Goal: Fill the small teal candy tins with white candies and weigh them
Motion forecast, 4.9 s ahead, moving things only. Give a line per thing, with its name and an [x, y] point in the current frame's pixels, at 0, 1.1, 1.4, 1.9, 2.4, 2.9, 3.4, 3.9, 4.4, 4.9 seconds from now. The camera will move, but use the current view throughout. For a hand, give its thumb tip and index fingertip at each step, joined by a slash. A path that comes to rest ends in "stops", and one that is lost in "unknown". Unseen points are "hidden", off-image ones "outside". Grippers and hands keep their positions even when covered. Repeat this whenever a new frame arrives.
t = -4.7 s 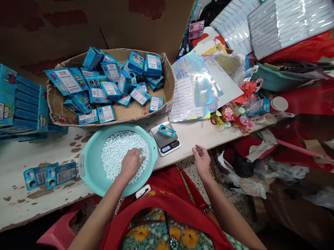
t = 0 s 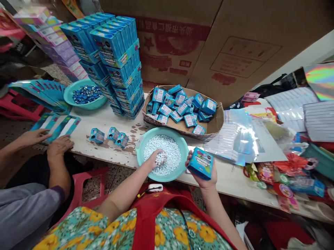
small teal candy tin: [201, 163] [175, 156] [175, 156] [173, 154] [176, 148] [184, 146] [181, 148] [172, 150] [175, 148] [174, 145]
left hand: [163, 151]/[164, 155] [166, 139]/[167, 142] [168, 138]/[165, 141] [166, 135]/[168, 142] [171, 134]/[173, 139] [166, 152]/[158, 152] [169, 154]/[167, 152] [163, 136]/[161, 136] [169, 131]/[168, 134] [170, 131]/[170, 133]
right hand: [215, 157]/[199, 151] [173, 161]/[175, 154] [172, 160]/[175, 153] [170, 157]/[172, 151] [173, 152]/[174, 146] [182, 148]/[183, 143] [178, 151]/[180, 145] [170, 154]/[171, 148] [172, 151]/[174, 145] [173, 148]/[173, 142]

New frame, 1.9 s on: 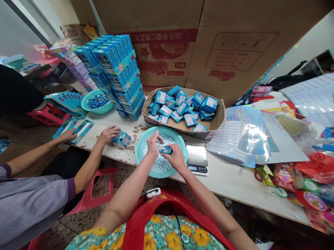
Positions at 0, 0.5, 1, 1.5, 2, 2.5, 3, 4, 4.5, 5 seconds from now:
small teal candy tin: [166, 150] [169, 144] [176, 141] [174, 144] [167, 146] [169, 144] [169, 142] [205, 147] stops
small teal candy tin: [165, 111] [165, 111] [165, 111] [165, 111] [165, 111] [165, 111] [165, 111] [169, 111] [179, 150] [182, 150]
left hand: [157, 131]/[159, 138] [162, 129]/[164, 134] [162, 149]/[156, 149] [166, 152]/[164, 150] [155, 132]/[155, 132] [161, 127]/[161, 130] [162, 127]/[163, 130] [170, 110]/[168, 108] [176, 139]/[176, 134] [178, 160]/[178, 158]
right hand: [163, 152]/[165, 147] [166, 148]/[168, 142] [174, 144]/[176, 138] [171, 147]/[174, 141] [164, 150]/[166, 144] [167, 147]/[168, 141] [167, 144]/[168, 139] [203, 148]/[208, 146] [184, 144]/[185, 139] [190, 143]/[188, 143]

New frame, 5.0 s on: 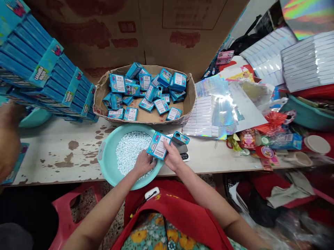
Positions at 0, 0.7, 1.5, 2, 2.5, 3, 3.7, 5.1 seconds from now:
small teal candy tin: [159, 146] [147, 149] [142, 152] [144, 150] [140, 152] [145, 149] [143, 150] [139, 152]
left hand: [156, 159]/[157, 156] [124, 150]/[127, 152] [113, 138]/[124, 141] [115, 138]/[126, 140] [121, 140]/[131, 144] [132, 153]/[128, 153] [132, 151]/[129, 150] [119, 137]/[127, 144]
right hand: [163, 142]/[162, 140] [147, 148]/[150, 136] [136, 159]/[140, 149] [137, 157]/[140, 148] [136, 155]/[137, 147] [142, 154]/[144, 145] [142, 154]/[142, 147] [137, 157]/[136, 150]

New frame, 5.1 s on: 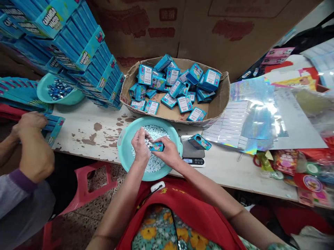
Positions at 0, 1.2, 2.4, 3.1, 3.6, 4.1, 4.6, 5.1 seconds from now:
small teal candy tin: [200, 142] [200, 142] [200, 142] [200, 142] [200, 142] [200, 142] [201, 140] [105, 130]
small teal candy tin: [157, 147] [222, 168] [238, 173] [238, 173] [235, 171] [238, 173] [230, 164] [206, 140]
left hand: [143, 128]/[148, 136] [177, 146]/[175, 145] [169, 140]/[168, 141] [168, 155]/[169, 157] [166, 147]/[164, 148] [199, 137]/[204, 138] [203, 145]/[205, 137] [104, 130]/[94, 125]
right hand: [155, 151]/[155, 144] [213, 170]/[219, 163] [231, 171]/[238, 168] [231, 172]/[237, 169] [228, 170]/[234, 167] [231, 172]/[236, 169] [223, 164]/[228, 160] [203, 145]/[210, 137]

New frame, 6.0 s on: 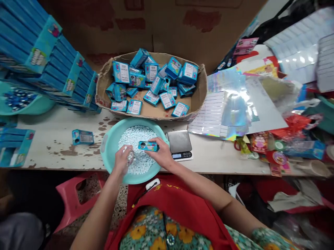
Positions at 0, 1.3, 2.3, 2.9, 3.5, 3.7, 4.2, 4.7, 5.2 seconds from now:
small teal candy tin: [148, 146] [186, 137] stops
small teal candy tin: [134, 107] [133, 107] [142, 143] [146, 146] [148, 141] [142, 148] [143, 147] [145, 149] [145, 146]
left hand: [132, 146]/[132, 150] [134, 103]/[136, 96] [136, 142]/[137, 142] [143, 156]/[133, 151] [137, 151]/[135, 149] [126, 145]/[123, 143] [114, 137]/[118, 141] [119, 131]/[123, 137] [122, 130]/[127, 135]
right hand: [146, 150]/[148, 142] [184, 138]/[189, 134] [160, 150]/[166, 132] [148, 152]/[150, 141] [146, 146]/[147, 138] [141, 153]/[138, 147] [134, 157]/[135, 147] [138, 153]/[140, 145] [139, 150]/[141, 142]

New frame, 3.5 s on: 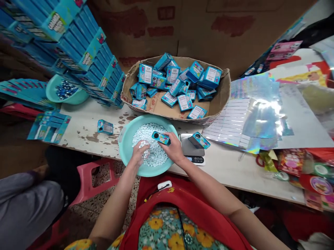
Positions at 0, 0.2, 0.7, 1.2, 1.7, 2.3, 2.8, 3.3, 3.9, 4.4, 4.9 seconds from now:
small teal candy tin: [161, 138] [153, 144] [151, 143] [155, 144] [156, 141] [158, 138] [164, 136] [154, 141] [151, 147] [149, 146] [151, 144]
left hand: [150, 145]/[148, 143] [142, 137]/[139, 135] [133, 127]/[136, 132] [139, 122]/[141, 129] [141, 122]/[145, 127] [134, 126]/[139, 129] [166, 159]/[167, 152] [145, 140]/[143, 140] [132, 129]/[136, 135] [132, 128]/[136, 132] [135, 126]/[137, 129]
right hand: [160, 142]/[162, 134] [153, 148]/[152, 142] [147, 149]/[150, 140] [151, 147]/[154, 139] [153, 144]/[155, 137] [157, 142]/[159, 135] [163, 139]/[167, 133] [156, 147]/[158, 141] [148, 149]/[149, 143] [147, 148]/[149, 142] [149, 147]/[152, 140]

